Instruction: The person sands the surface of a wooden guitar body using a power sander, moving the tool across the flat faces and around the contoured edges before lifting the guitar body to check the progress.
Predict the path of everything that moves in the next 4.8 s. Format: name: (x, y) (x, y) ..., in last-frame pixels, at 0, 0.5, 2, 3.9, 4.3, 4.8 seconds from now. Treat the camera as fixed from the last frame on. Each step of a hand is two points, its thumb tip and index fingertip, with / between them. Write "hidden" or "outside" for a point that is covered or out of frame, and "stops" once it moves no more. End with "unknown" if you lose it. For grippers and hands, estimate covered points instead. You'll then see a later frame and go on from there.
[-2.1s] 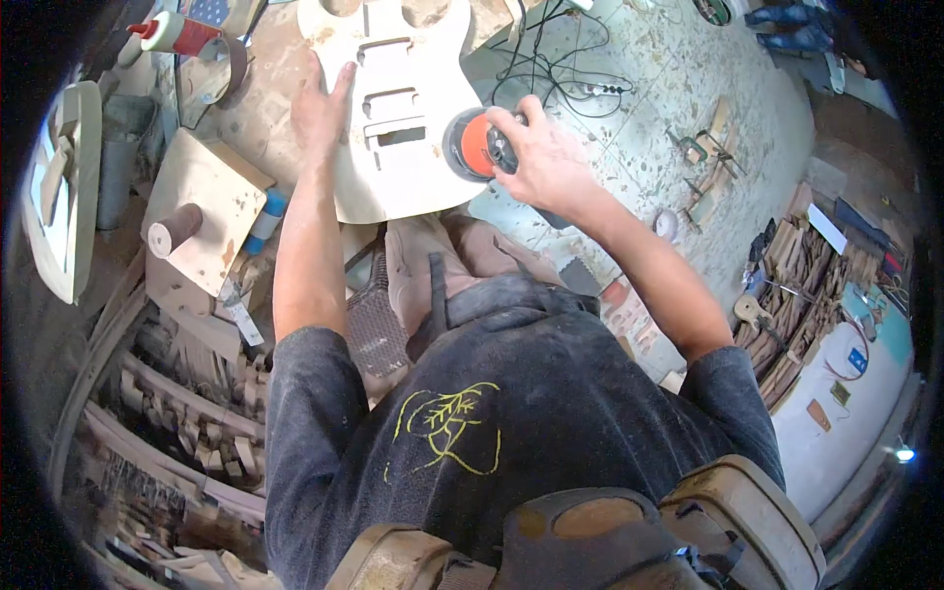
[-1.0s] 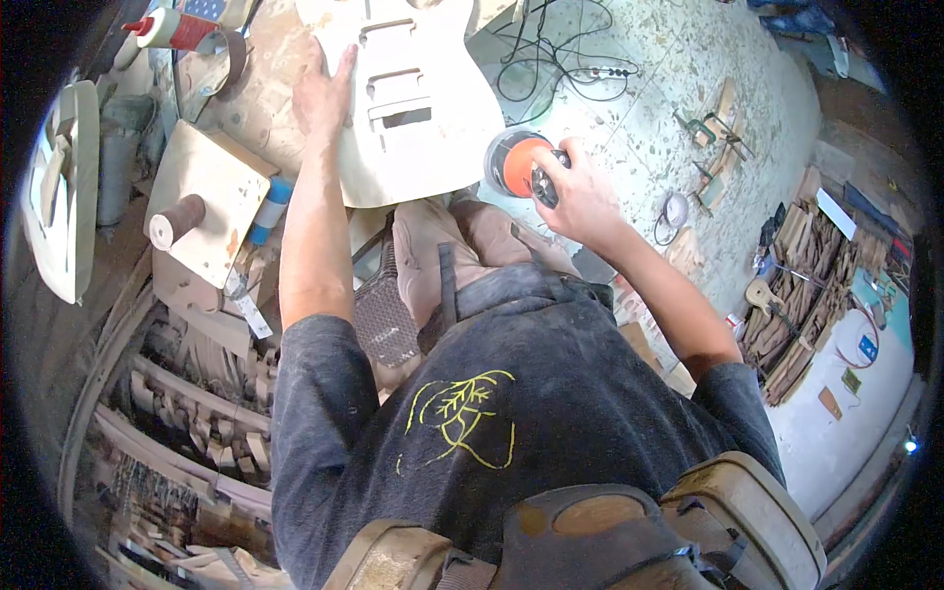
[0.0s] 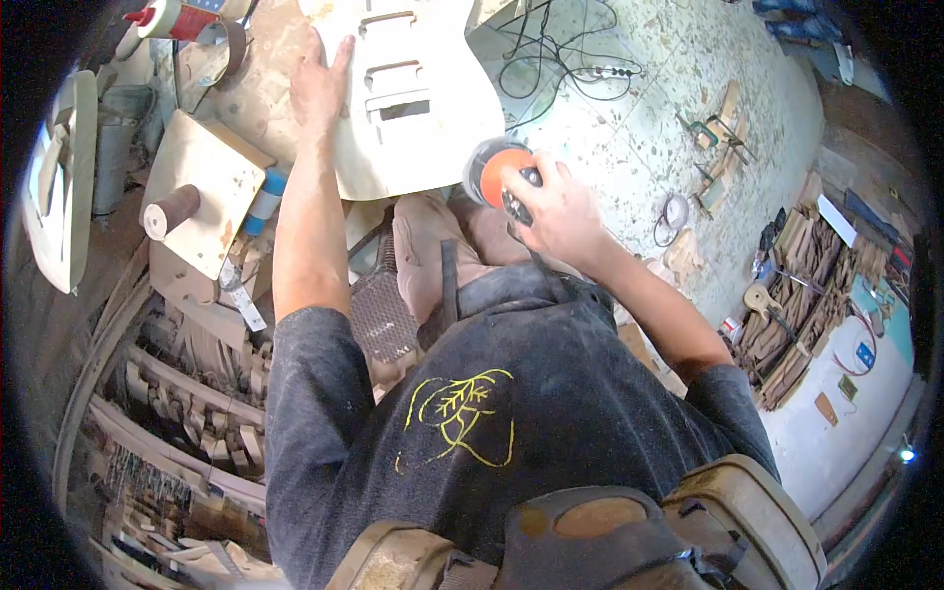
orange and black power sander: (504, 177) (500, 110) (525, 91) (481, 17) (465, 16) (453, 37)
pale wooden guitar body: (403, 87) (401, 83) (386, 56) (376, 58) stops
left hand: (352, 42)/(311, 29) (352, 41)/(311, 28) (340, 24)/(265, 47) (332, 25)/(264, 43) unknown
right hand: (521, 220)/(507, 178) (520, 128)/(508, 83) (537, 120)/(538, 70) (505, 22)/outside (489, 20)/outside (486, 56)/(459, 9)

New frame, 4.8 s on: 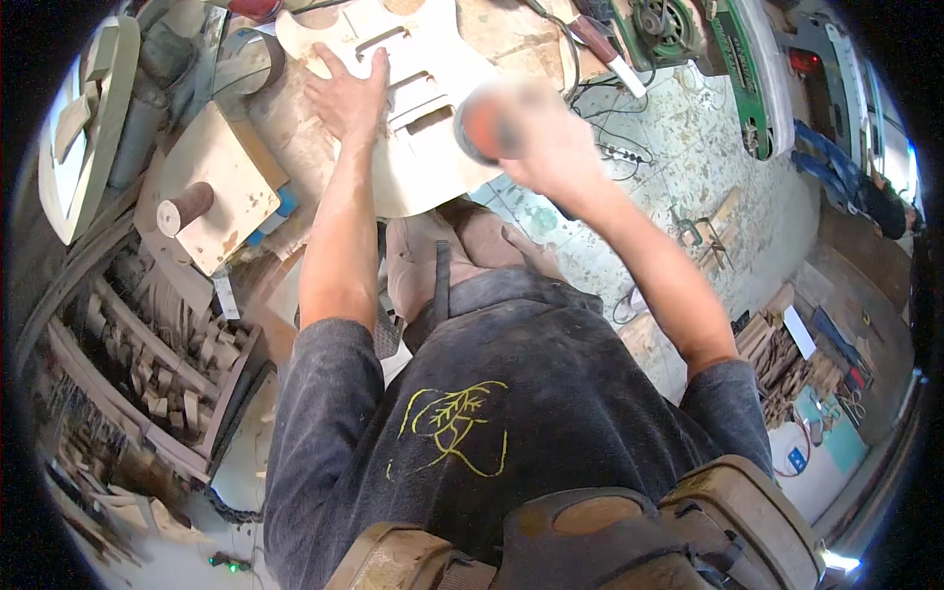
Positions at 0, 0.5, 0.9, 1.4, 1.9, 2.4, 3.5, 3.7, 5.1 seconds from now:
orange and black power sander: (490, 124) (472, 123) (456, 91) (437, 163) (391, 153) (505, 186) (466, 196) (447, 177) (493, 121)
pale wooden guitar body: (415, 100) (417, 96) (417, 92) (416, 89) (405, 80) (425, 91) (422, 87) stops
left hand: (388, 53)/(317, 45) (379, 54)/(318, 44) (359, 63)/(320, 45) (349, 114)/(340, 94) (324, 105)/(340, 92) (392, 96)/(340, 77) stops
right hand: (512, 152)/(505, 98) (499, 143)/(477, 91) (480, 93)/(461, 40) (471, 182)/(433, 139) (419, 150)/(375, 115) (533, 221)/(507, 188) (502, 228)/(463, 196) (484, 205)/(439, 169) (514, 135)/(502, 79)

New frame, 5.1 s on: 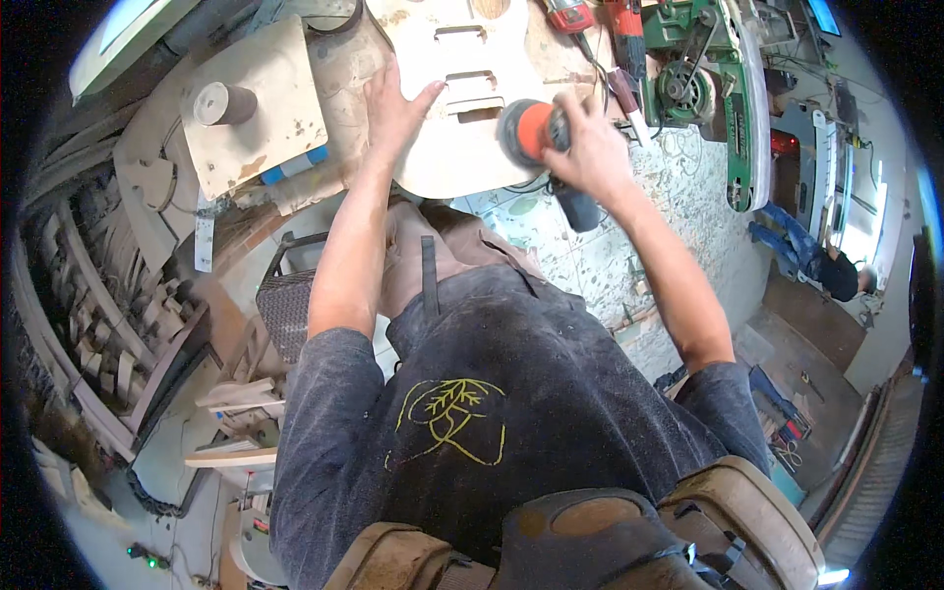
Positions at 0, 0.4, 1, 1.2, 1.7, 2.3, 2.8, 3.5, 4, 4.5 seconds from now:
orange and black power sander: (537, 133) (466, 161) (480, 164) (470, 148) (506, 174) (620, 252) (574, 225) (543, 209) (543, 199) (537, 208)
pale wooden guitar body: (466, 88) (471, 89) (475, 90) (470, 91) (472, 91) (466, 90) (481, 91) (488, 101) stops
left hand: (444, 87)/(398, 54) (433, 81)/(393, 54) (431, 84)/(397, 57) (426, 85)/(395, 58) (416, 86)/(402, 60) (423, 108)/(405, 83) (453, 74)/(413, 30) (472, 48)/(453, 10) stops
right hand: (551, 150)/(556, 100) (494, 191)/(473, 143) (500, 181)/(485, 130) (493, 175)/(477, 122) (527, 203)/(525, 151) (619, 264)/(659, 247) (572, 250)/(595, 214) (541, 239)/(559, 205) (543, 227)/(563, 192) (537, 237)/(558, 201)

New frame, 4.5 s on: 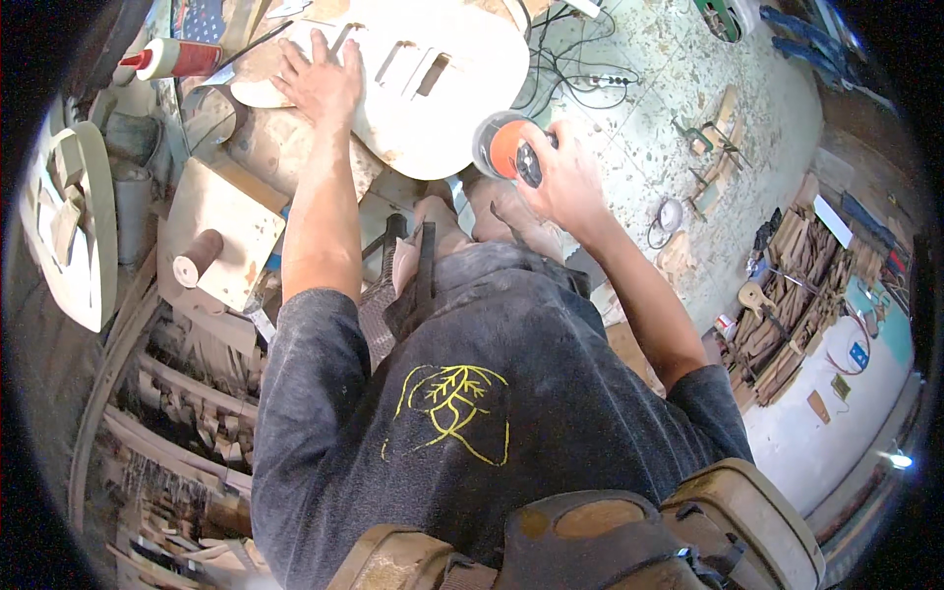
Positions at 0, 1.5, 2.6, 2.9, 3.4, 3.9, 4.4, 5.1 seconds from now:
orange and black power sander: (510, 149) (538, 178) (501, 117) (530, 119) (538, 114) (549, 92) (554, 83) (560, 71)
right hand: (527, 176)/(526, 131) (537, 205)/(554, 160) (516, 146)/(515, 96) (541, 145)/(545, 97) (547, 137)/(551, 92) (556, 111)/(563, 63) unknown

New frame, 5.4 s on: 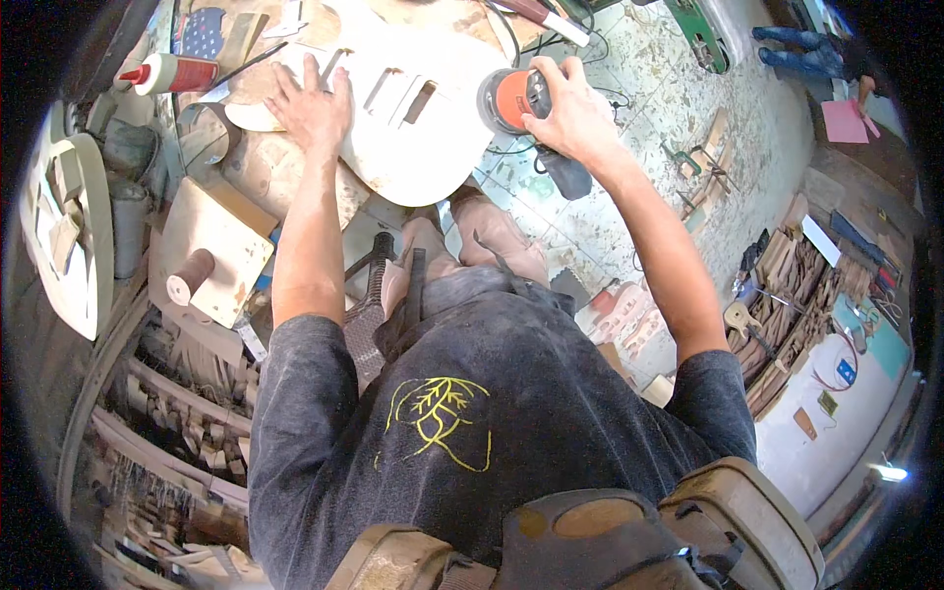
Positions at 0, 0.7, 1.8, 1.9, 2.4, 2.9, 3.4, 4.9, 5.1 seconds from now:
orange and black power sander: (516, 100) (541, 72) (495, 158) (488, 139) (471, 162) (465, 187) (458, 219) (465, 179) (477, 190)
right hand: (533, 114)/(539, 64) (547, 75)/(560, 30) (505, 182)/(509, 134) (499, 168)/(504, 120) (487, 196)/(484, 151) (478, 227)/(472, 182) (469, 254)/(453, 211) (484, 216)/(470, 176) (492, 214)/(476, 177)

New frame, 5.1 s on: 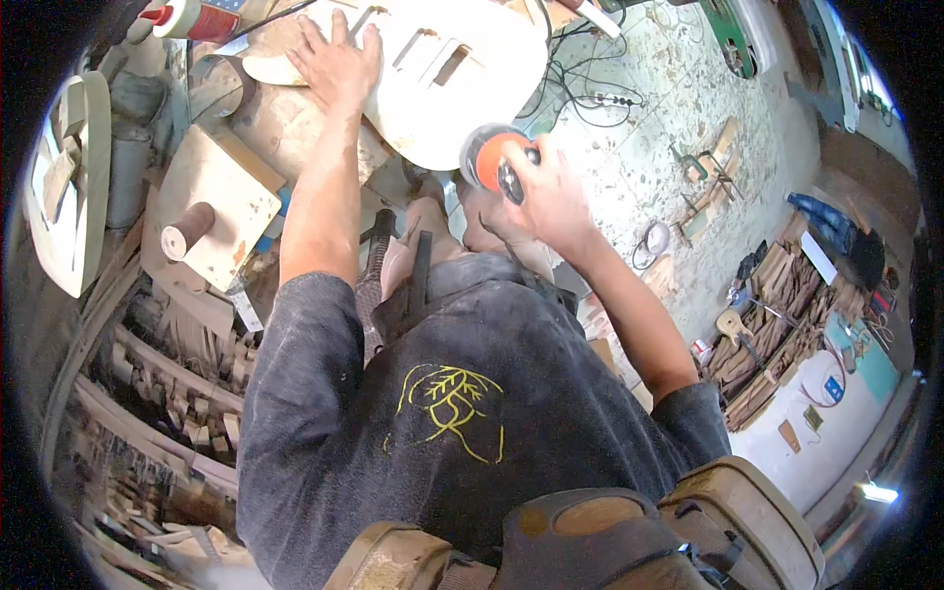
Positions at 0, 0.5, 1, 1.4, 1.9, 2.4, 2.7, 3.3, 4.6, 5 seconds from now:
orange and black power sander: (499, 164) (538, 181) (526, 147) (552, 173) (592, 189) (539, 165) (548, 177) (527, 179) (531, 127) (538, 124)
left hand: (373, 30)/(337, 9) (371, 31)/(337, 11) (367, 31)/(333, 9) (359, 31)/(333, 11) (355, 60)/(308, 52) (363, 67)/(311, 61) stops
right hand: (511, 189)/(500, 150) (547, 207)/(546, 161) (540, 177)/(536, 131) (559, 197)/(562, 154) (590, 213)/(612, 173) (543, 195)/(554, 152) (544, 201)/(558, 162) (522, 216)/(533, 168) (538, 151)/(554, 103) (543, 145)/(564, 101)

